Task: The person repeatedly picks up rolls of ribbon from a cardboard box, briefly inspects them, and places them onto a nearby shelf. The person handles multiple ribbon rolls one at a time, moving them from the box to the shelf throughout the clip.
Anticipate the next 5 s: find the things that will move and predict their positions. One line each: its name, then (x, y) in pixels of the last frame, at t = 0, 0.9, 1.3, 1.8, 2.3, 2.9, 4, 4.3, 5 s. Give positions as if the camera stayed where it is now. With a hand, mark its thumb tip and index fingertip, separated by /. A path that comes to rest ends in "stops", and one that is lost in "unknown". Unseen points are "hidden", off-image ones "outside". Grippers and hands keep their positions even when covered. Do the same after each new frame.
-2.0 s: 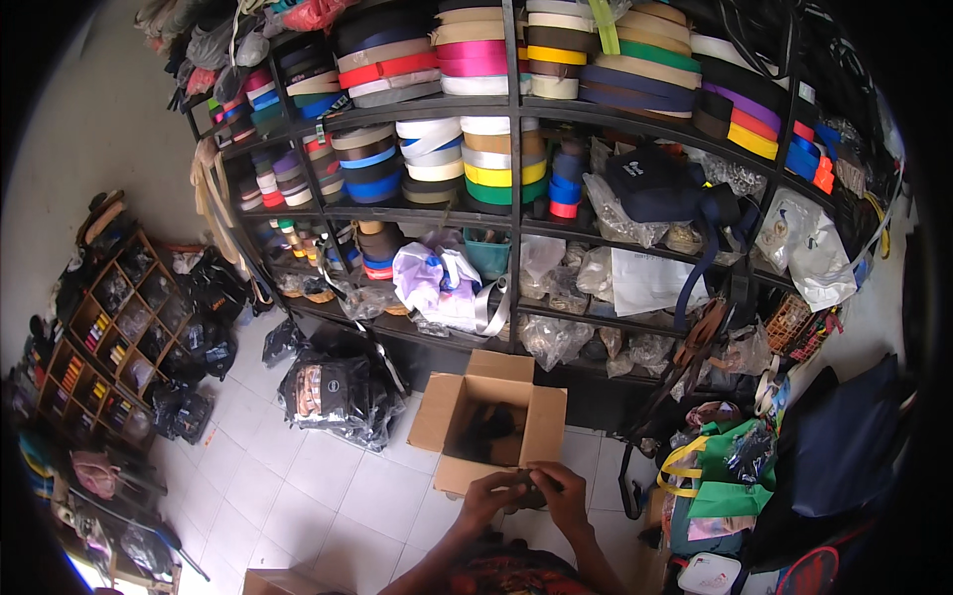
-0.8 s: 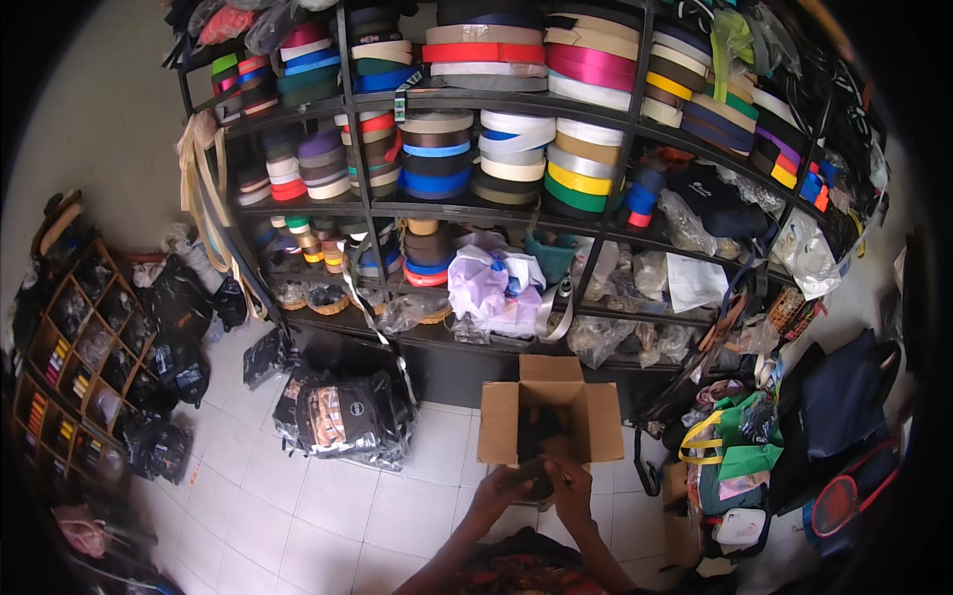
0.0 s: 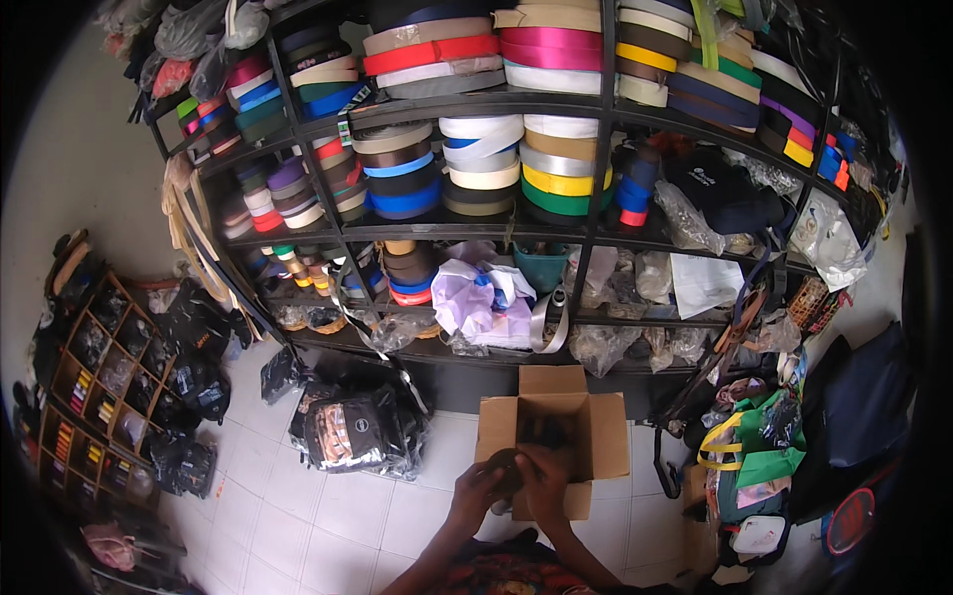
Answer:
olive green ribbon roll: (506, 470) (460, 347) (363, 96) (368, 97) hidden hidden hidden hidden hidden
dark navy ribbon roll: hidden hidden hidden hidden hidden (546, 474) (542, 498) (540, 495) (530, 443)
left hand: (500, 471)/(501, 464) (447, 368)/(456, 360) (424, 374)/(435, 365) (392, 366)/(403, 362) (437, 421)/(446, 428) (526, 476)/(528, 471) (541, 498)/(544, 485) (536, 490)/(534, 483) (518, 436)/(529, 430)
right hand: (518, 460)/(521, 449) (451, 366)/(477, 331) (354, 109)/(387, 86) (363, 105)/(396, 86) (494, 440)/(497, 437) (503, 532)/(506, 534) (511, 514)/(510, 518) (516, 518)/(517, 522) (536, 446)/(551, 440)

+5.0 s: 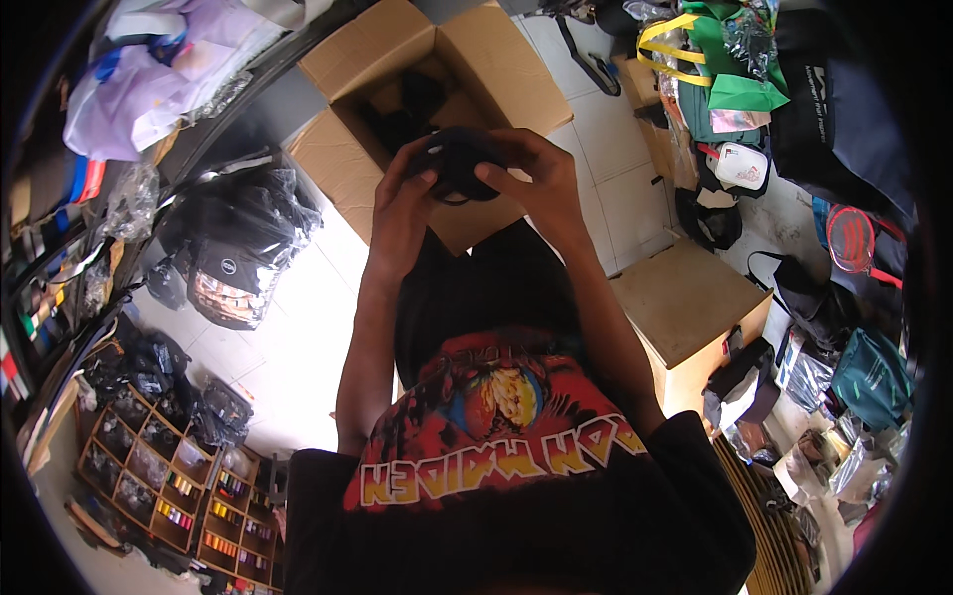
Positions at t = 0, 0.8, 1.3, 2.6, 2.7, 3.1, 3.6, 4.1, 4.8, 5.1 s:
dark navy ribbon roll: (459, 164) (541, 138) (538, 134) (632, 126) (637, 144) (636, 135) (595, 149) (566, 168) (609, 230) (658, 189)
left hand: (432, 171)/(439, 140) (543, 169)/(538, 98) (516, 141)/(522, 104) (575, 209)/(578, 114) (621, 204)/(646, 97) (632, 169)/(625, 92) (598, 191)/(600, 108) (563, 220)/(545, 138) (600, 257)/(614, 189) (643, 236)/(638, 168)
right hand: (478, 173)/(489, 136) (562, 166)/(577, 115) (557, 154)/(570, 116) (676, 155)/(688, 117) (668, 162)/(691, 124) (660, 166)/(675, 139) (630, 195)/(639, 118) (601, 199)/(610, 144) (621, 273)/(626, 191) (687, 227)/(681, 160)

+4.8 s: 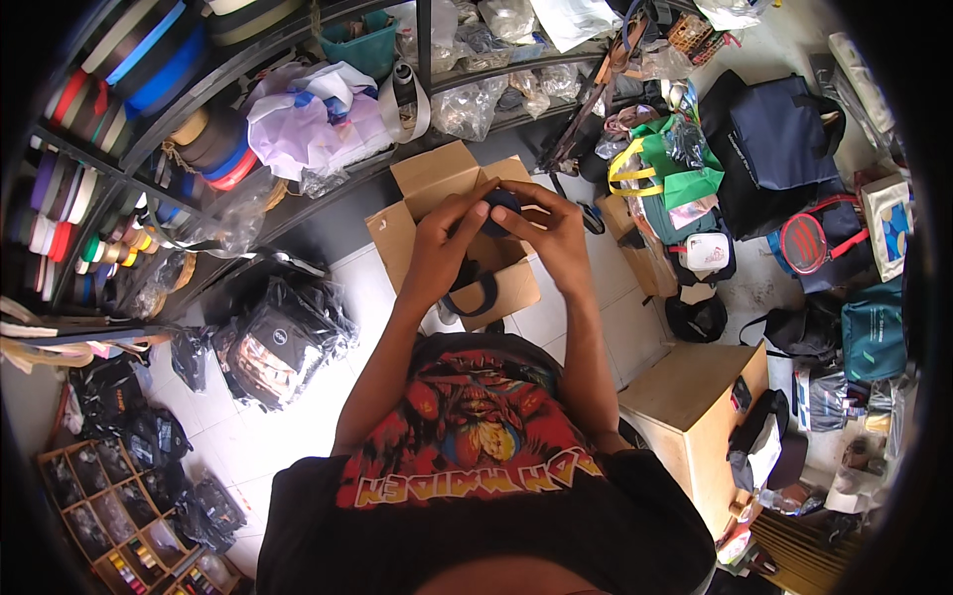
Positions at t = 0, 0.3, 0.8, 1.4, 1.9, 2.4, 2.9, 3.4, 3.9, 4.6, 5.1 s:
dark navy ribbon roll: (500, 211) (529, 192) (538, 194) (545, 211) (532, 210) (513, 210) (480, 208) (421, 218) (410, 214) (453, 242) (482, 236)
left hand: (484, 207)/(492, 185) (512, 203)/(508, 180) (532, 205)/(524, 182) (543, 212)/(535, 182) (529, 203)/(525, 176) (506, 202)/(498, 179) (466, 207)/(463, 186) (404, 212)/(410, 192) (394, 210)/(398, 192) (441, 231)/(437, 210) (474, 247)/(465, 219)
right hand: (497, 212)/(502, 188) (532, 190)/(537, 174) (550, 194)/(548, 179) (553, 215)/(545, 190) (544, 212)/(536, 186) (524, 206)/(514, 183) (482, 208)/(472, 183) (427, 217)/(430, 193) (416, 209)/(427, 191) (457, 230)/(453, 218) (493, 232)/(484, 228)

